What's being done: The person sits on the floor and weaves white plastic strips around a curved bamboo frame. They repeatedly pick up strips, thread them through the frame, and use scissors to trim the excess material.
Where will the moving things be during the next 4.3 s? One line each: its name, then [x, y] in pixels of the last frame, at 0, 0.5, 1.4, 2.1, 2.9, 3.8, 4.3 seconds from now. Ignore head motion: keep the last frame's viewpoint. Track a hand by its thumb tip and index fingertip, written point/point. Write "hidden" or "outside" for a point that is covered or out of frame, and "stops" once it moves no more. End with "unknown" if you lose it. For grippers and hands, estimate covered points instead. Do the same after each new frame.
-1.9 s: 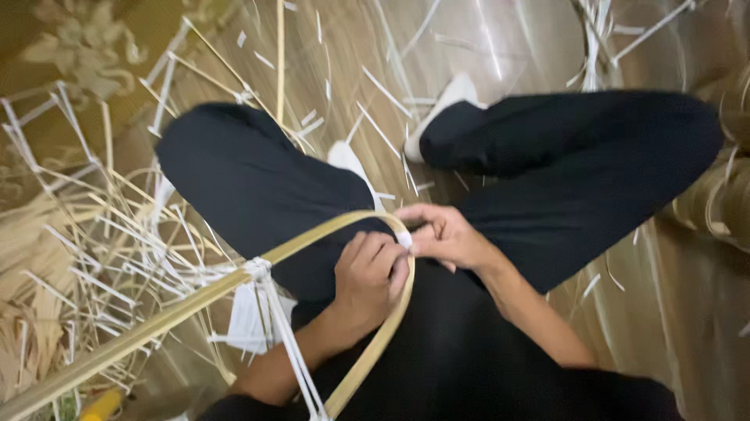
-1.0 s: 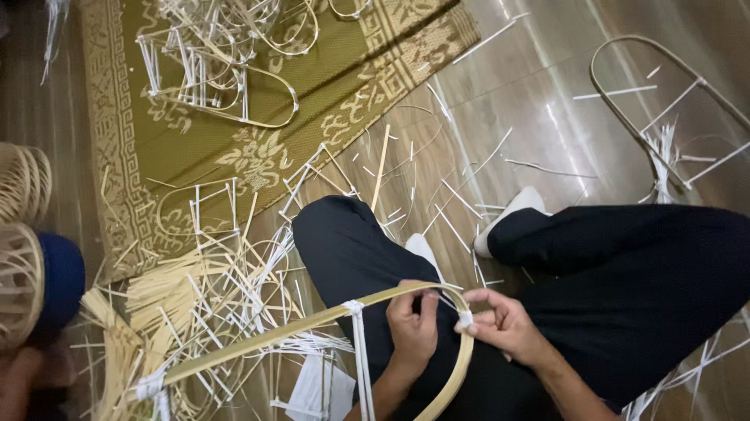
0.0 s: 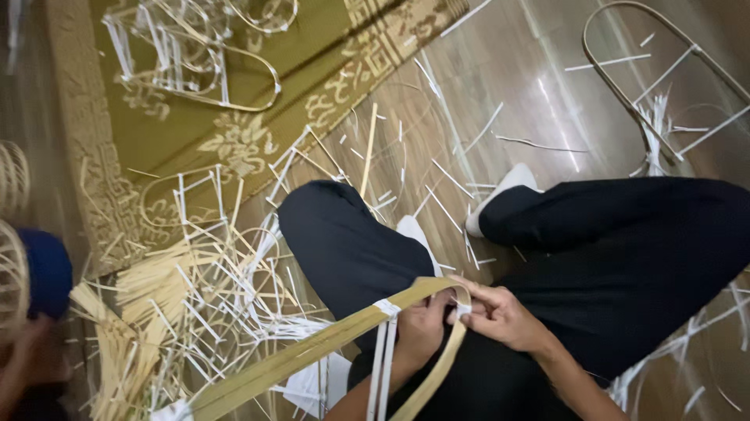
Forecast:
U-shaped bamboo frame with white crossbars: [381, 313] [384, 319] [276, 89] [456, 145] [484, 166] [526, 216] [496, 216]
dark cutting blade: hidden hidden hidden hidden hidden [584, 222] [547, 206]
left hand: [446, 287]/[453, 286] [444, 275]/[442, 275] [252, 153]/[260, 149] [399, 151]/[401, 131] [455, 173]/[457, 151] [515, 257]/[525, 241] [487, 250]/[496, 241]
right hand: [463, 318]/[448, 281] [461, 319]/[445, 283] outside [644, 319]/[651, 313] [655, 332]/[664, 334] [550, 236]/[556, 226] [516, 227]/[529, 223]

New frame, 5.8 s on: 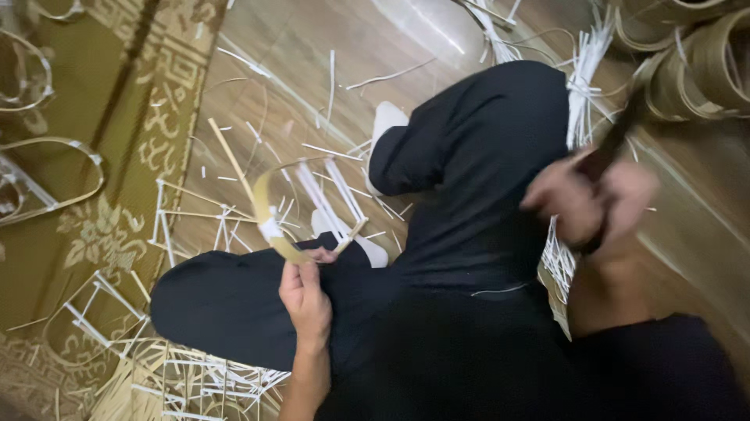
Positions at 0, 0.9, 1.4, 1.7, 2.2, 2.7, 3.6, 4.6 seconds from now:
U-shaped bamboo frame with white crossbars: [299, 210] [307, 145] [310, 138] [312, 136] [311, 131] [309, 134] [313, 138] [310, 145]
long white plastic strip: hidden hidden hidden hidden hidden [524, 81] [691, 19] [267, 181]
left hand: [308, 258]/[318, 252] [278, 181]/[290, 189] [279, 185]/[295, 196] [280, 185]/[300, 190] [284, 180]/[301, 187] [286, 186]/[301, 189] [288, 185]/[302, 198] [312, 189]/[314, 171]
right hand: [553, 173]/[543, 191] [482, 196]/[480, 209] [519, 119]/[524, 114] [528, 98]/[530, 91] [520, 101]/[526, 84] [528, 102]/[533, 93] [725, 97]/[745, 84] [340, 202]/[332, 168]

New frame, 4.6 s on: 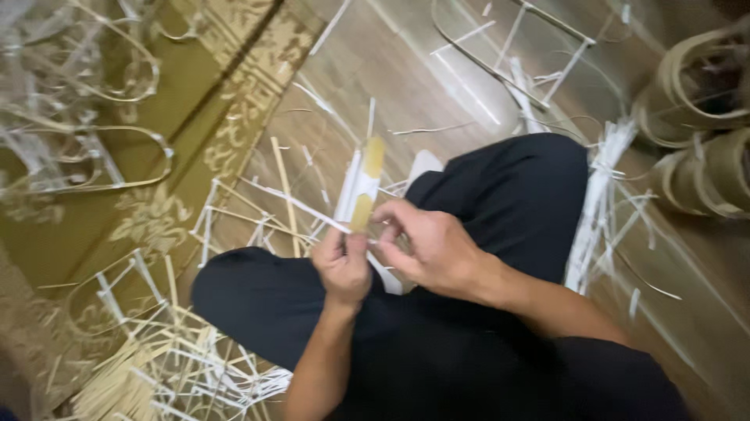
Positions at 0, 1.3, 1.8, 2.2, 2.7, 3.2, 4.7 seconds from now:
U-shaped bamboo frame with white crossbars: [363, 193] [237, 248] [241, 258] [245, 259] [210, 235] [301, 179] [358, 201]
long white plastic strip: [322, 218] [312, 274] [279, 291] [278, 292] [257, 286] [308, 246] [346, 241]
left hand: [358, 231]/[361, 215] [240, 296]/[259, 302] [245, 303]/[266, 297] [258, 299]/[268, 294] [225, 288]/[241, 287] [278, 246]/[298, 250] [312, 234]/[334, 236]
right hand: [383, 247]/[381, 217] [364, 241]/[362, 245] [273, 300]/[257, 298] [280, 296]/[281, 292] [262, 296]/[272, 290] [317, 260]/[339, 263] [405, 269]/[385, 242]

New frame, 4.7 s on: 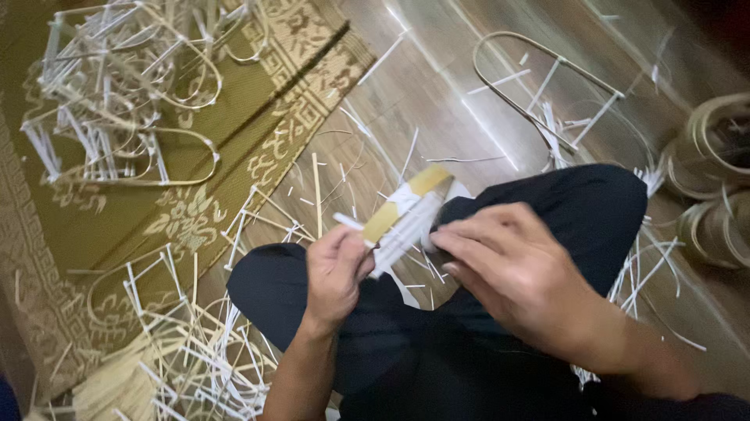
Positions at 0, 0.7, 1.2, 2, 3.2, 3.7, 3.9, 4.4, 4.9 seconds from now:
U-shaped bamboo frame with white crossbars: [402, 213] [404, 223] [412, 209] [425, 219] [411, 226] [433, 225] [389, 210] [364, 203] [420, 209]
long white plastic strip: [393, 243] [364, 257] [383, 311] [403, 327] [421, 259] [399, 234] [396, 226] [385, 253] [401, 302]
left hand: [357, 237]/[375, 243] [431, 261]/[432, 258] [381, 226]/[390, 242] [404, 249]/[406, 261] [407, 272]/[414, 278] [406, 251]/[420, 248] [397, 246]/[405, 243] [400, 235]/[402, 232] [399, 241]/[407, 255]
right hand: [450, 272]/[438, 242] [393, 275]/[394, 261] [410, 315]/[423, 313] [415, 268]/[419, 261] [430, 258]/[423, 267] [402, 224]/[399, 214] [440, 257]/[436, 223] [414, 252]/[409, 247] [428, 258]/[424, 249]

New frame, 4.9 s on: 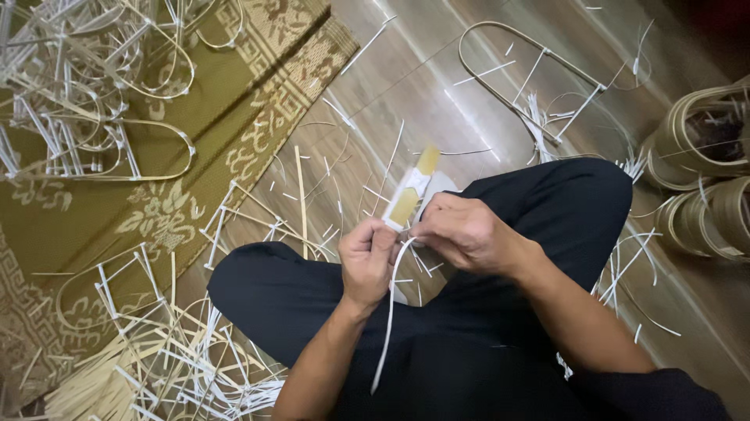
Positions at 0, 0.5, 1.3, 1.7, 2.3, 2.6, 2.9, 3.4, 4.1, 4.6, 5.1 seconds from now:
U-shaped bamboo frame with white crossbars: [410, 191] [348, 176] [442, 218] [382, 197] [337, 180] [414, 195] [336, 185] [393, 202] [390, 202] [351, 190] [392, 191]
long white plastic strip: [393, 287] [340, 217] [394, 223] [394, 209] [394, 189] [423, 210] [414, 218] [407, 243] [400, 223] [432, 252] [455, 270]
left hand: [389, 225]/[397, 238] [336, 213]/[343, 223] [408, 246]/[421, 253] [431, 248]/[429, 239] [401, 219]/[398, 218] [384, 219]/[391, 232] [305, 209]/[321, 219] [398, 241]/[393, 253] [428, 240]/[430, 238] [404, 226]/[395, 227] [386, 226]/[387, 232]
right hand: [420, 242]/[415, 232] [517, 223]/[505, 187] [375, 204]/[378, 201] [414, 245]/[402, 215] [442, 246]/[439, 217] [439, 225]/[441, 204] [503, 212]/[500, 205] [431, 240]/[423, 245] [461, 261]/[451, 225] [441, 260]/[422, 249] [439, 269]/[423, 258]

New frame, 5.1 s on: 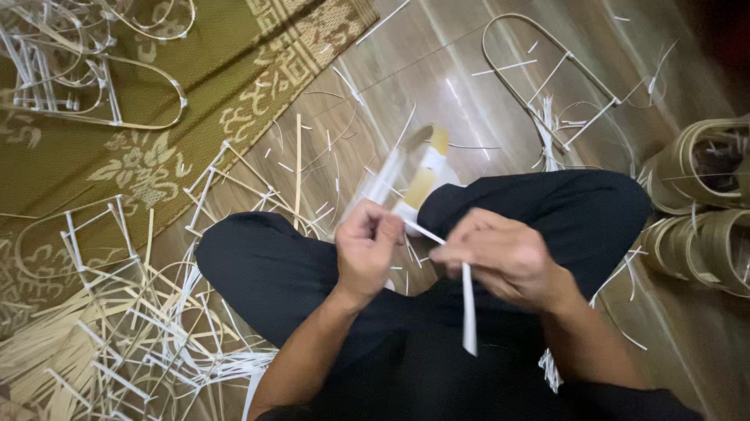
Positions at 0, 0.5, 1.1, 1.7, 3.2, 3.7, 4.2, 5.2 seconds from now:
U-shaped bamboo frame with white crossbars: [404, 178] [366, 164] [403, 193] [408, 185] [289, 261] [300, 271] [294, 278] [300, 295]
long white plastic strip: [463, 267] [452, 269] [421, 276] [390, 211] [422, 182] [430, 198] [426, 202] [381, 211]
left hand: [394, 214]/[393, 220] [404, 222]/[396, 223] [369, 205]/[372, 219] [384, 219]/[371, 204] [362, 180]/[371, 172] [367, 189]/[362, 172] [378, 208]/[381, 195] [353, 217]/[351, 212]
right hand: [448, 264]/[434, 250] [446, 260]/[432, 249] [434, 244]/[416, 240] [404, 211]/[395, 200] [376, 180]/[362, 167] [371, 188]/[356, 174] [374, 190]/[361, 177] [366, 199]/[353, 179]

